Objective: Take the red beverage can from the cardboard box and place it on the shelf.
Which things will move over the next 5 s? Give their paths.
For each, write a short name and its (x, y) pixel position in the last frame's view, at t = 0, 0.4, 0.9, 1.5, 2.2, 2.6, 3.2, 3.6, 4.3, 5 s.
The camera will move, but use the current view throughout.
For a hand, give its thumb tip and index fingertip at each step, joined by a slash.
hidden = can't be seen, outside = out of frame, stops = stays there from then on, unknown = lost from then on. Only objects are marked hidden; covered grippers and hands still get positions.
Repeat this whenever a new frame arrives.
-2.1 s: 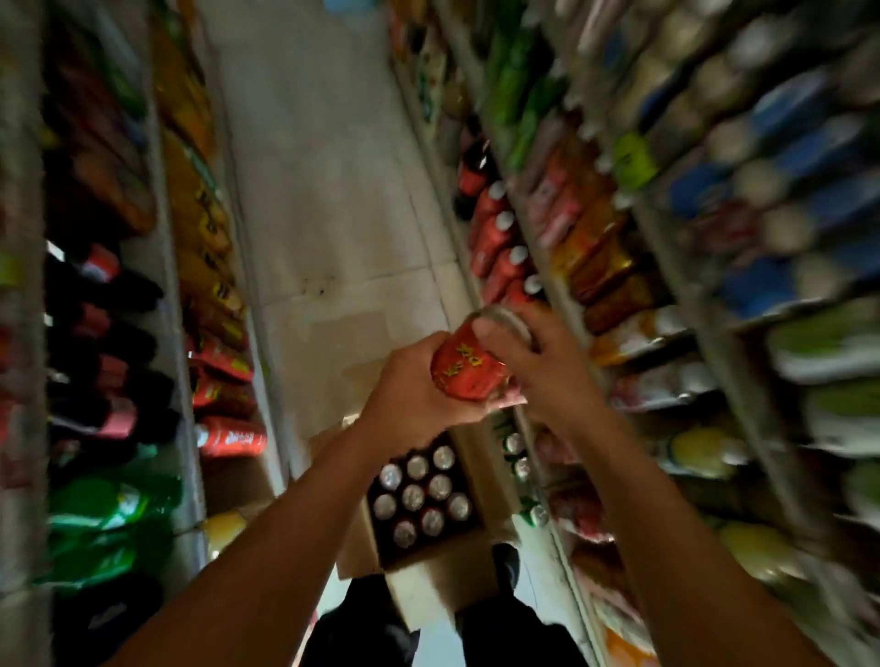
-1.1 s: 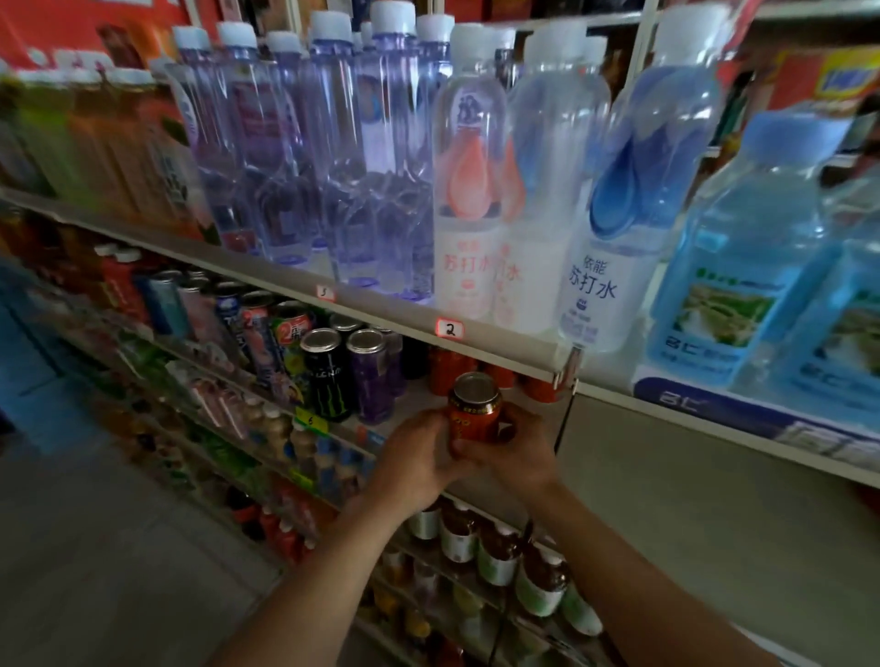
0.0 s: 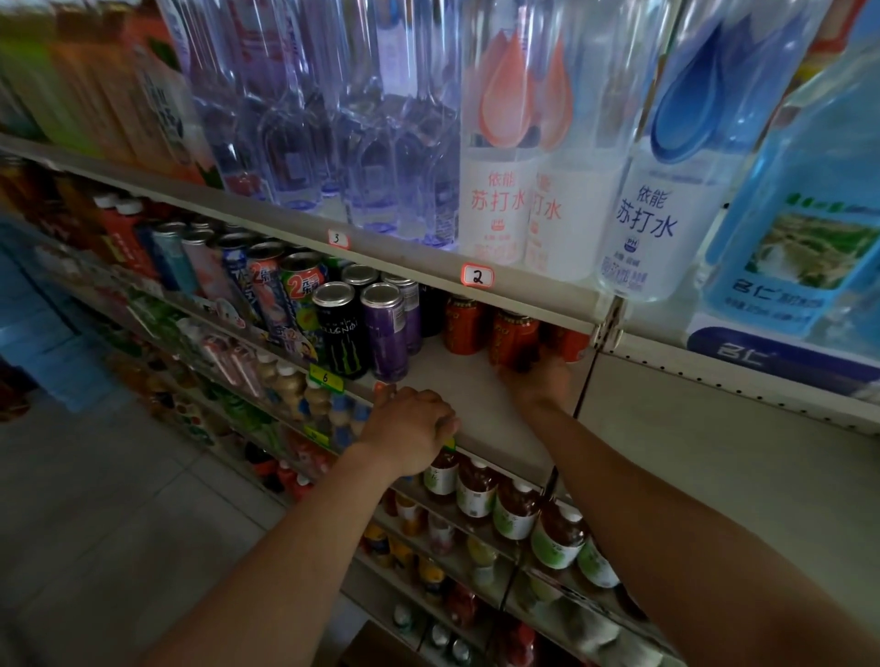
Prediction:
red herbal tea can: outside outside outside outside outside (294, 538) (491, 381) (536, 374) (556, 354) (552, 351)
left hand: (454, 416)/(453, 418) (435, 418)/(444, 388) outside outside outside (307, 593)/(288, 551) (512, 430)/(490, 389) (504, 424)/(484, 381) (486, 423)/(475, 411) (393, 436)/(393, 424)
right hand: (497, 359)/(520, 348) (498, 356)/(534, 343) outside outside outside (269, 586)/(277, 519) (469, 423)/(500, 369) (514, 411)/(539, 385) (536, 374)/(563, 357) (442, 425)/(454, 424)

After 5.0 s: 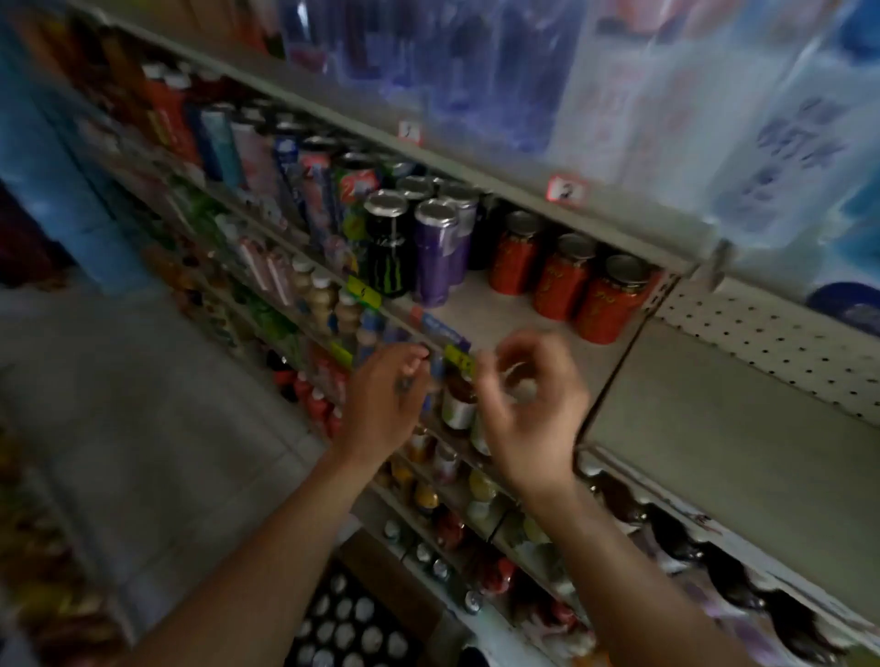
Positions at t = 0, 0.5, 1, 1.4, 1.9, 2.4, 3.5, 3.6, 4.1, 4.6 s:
red herbal tea can: (361, 623) (361, 623) (361, 623) (346, 616) (300, 517) (393, 357) (489, 280) stops
left hand: (423, 364)/(425, 352) outside (317, 664)/(313, 652) (320, 666)/(314, 649) (325, 547)/(310, 512) (412, 420)/(398, 338) (466, 348)/(455, 341) (463, 350)/(453, 343) (463, 352)/(456, 340) (376, 393)/(376, 372)
right hand: (485, 355)/(498, 356) (367, 628)/(365, 614) (356, 637)/(346, 612) (346, 629)/(340, 607) (286, 516)/(292, 499) (379, 393)/(405, 337) (466, 312)/(501, 291) (469, 317)/(498, 298) (466, 312)/(494, 298) (451, 320)/(464, 305)

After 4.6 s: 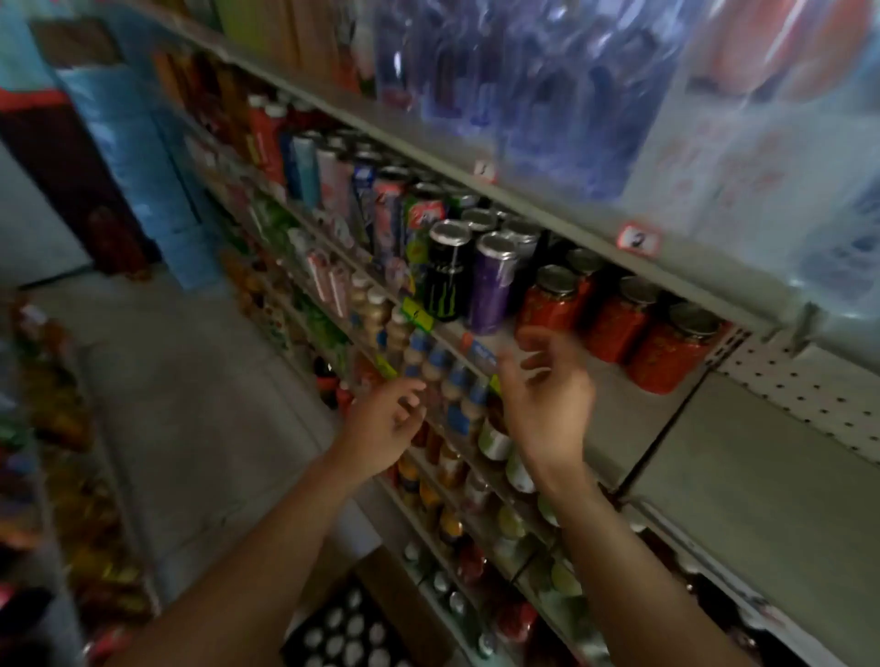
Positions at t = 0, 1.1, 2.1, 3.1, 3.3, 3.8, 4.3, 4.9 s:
red herbal tea can: hidden (346, 665) (412, 408) (580, 344) stops
left hand: (422, 413)/(424, 391) outside (434, 460)/(413, 394) (545, 393)/(515, 389) (547, 390)/(514, 391) (545, 390)/(517, 389) (395, 444)/(392, 436) outside
right hand: (507, 351)/(521, 338) outside/(337, 654) (384, 426)/(419, 384) (550, 375)/(599, 345) (557, 375)/(590, 356) (560, 369)/(590, 357) (428, 446)/(436, 440) outside/(322, 666)

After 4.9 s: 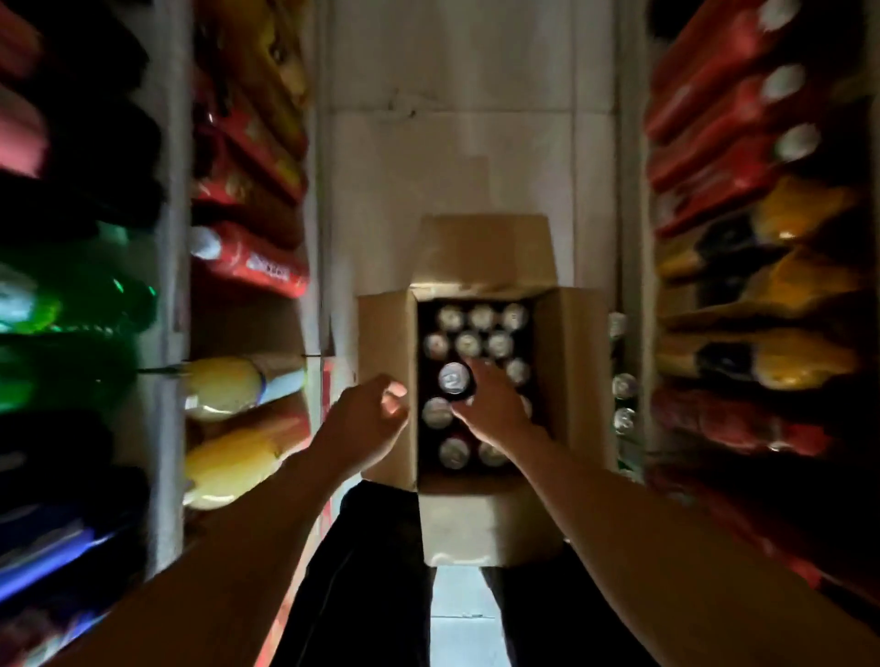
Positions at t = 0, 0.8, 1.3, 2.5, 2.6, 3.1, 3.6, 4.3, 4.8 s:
red herbal tea can: (455, 378) (594, 317) hidden hidden hidden hidden hidden hidden hidden
left hand: (407, 412)/(405, 400) (582, 417)/(585, 276) unknown
right hand: (445, 407)/(469, 361) (624, 273)/(640, 288) unknown

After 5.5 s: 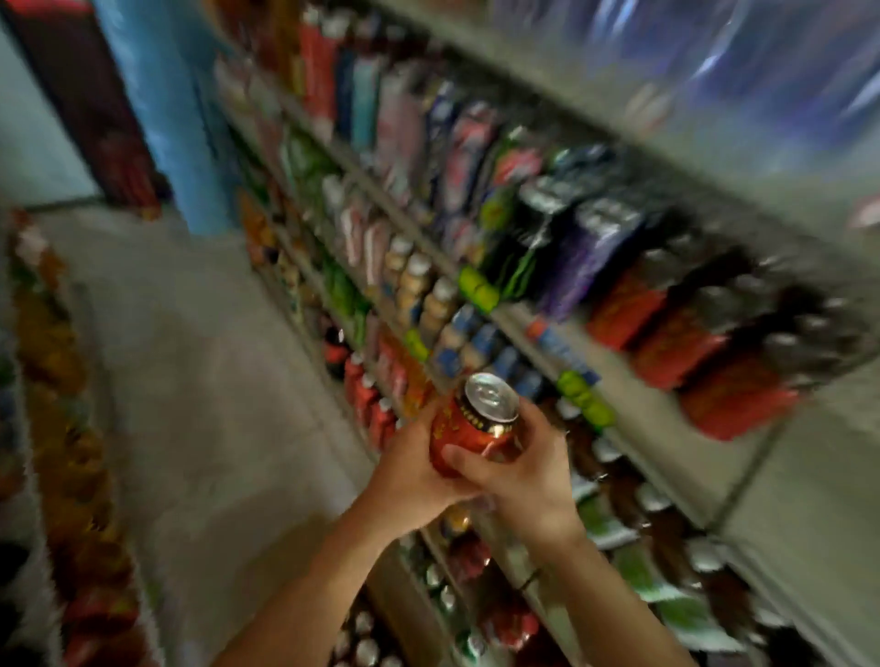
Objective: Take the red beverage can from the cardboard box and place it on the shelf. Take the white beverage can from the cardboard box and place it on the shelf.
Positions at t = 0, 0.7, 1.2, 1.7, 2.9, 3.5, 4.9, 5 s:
red herbal tea can: (474, 424) (698, 339) (667, 348) (669, 352) hidden hidden (673, 358) (673, 358)
red Coca-Cola can: (368, 640) (368, 640) (368, 640) (368, 640) (368, 640) (363, 644) outside outside
left hand: (489, 496)/(474, 408) (701, 394)/(697, 329) (659, 391)/(636, 359) (652, 402)/(639, 365) outside outside outside outside
right hand: (445, 466)/(480, 404) (653, 374)/(725, 323) (638, 381)/(685, 348) (639, 386)/(694, 363) outside/(375, 640) outside/(362, 635) (841, 564)/outside (835, 549)/outside

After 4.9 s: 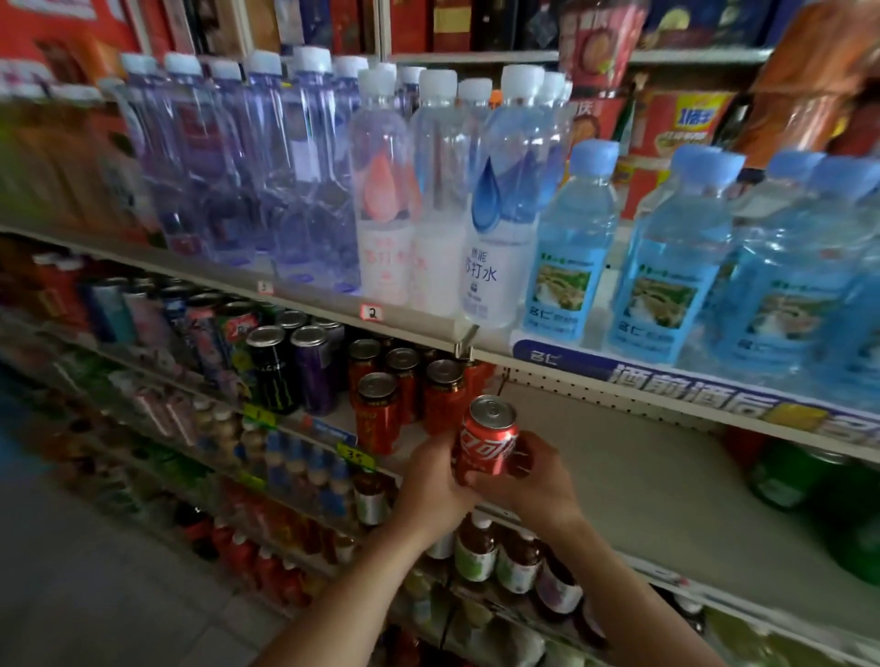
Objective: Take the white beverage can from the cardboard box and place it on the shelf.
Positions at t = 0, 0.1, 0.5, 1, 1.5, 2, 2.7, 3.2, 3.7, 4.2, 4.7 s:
red Coca-Cola can: (485, 439) (492, 437) (507, 419) (511, 408) (525, 387) (522, 380) hidden hidden hidden hidden (501, 378)
red Coca-Cola can: outside outside outside outside outside outside outside outside outside (246, 662) (422, 454)
left hand: (505, 477)/(491, 438) (505, 474)/(494, 438) (490, 463)/(477, 413) (487, 477)/(480, 445) (482, 474)/(479, 442) (483, 475)/(481, 444) outside outside outside outside/(260, 659) (437, 509)/(421, 445)
right hand: (466, 485)/(493, 444) (475, 478)/(494, 450) (490, 450)/(507, 428) (496, 443)/(521, 418) (510, 396)/(533, 390) (517, 394)/(539, 394) outside outside outside outside/(235, 609) (400, 487)/(420, 434)

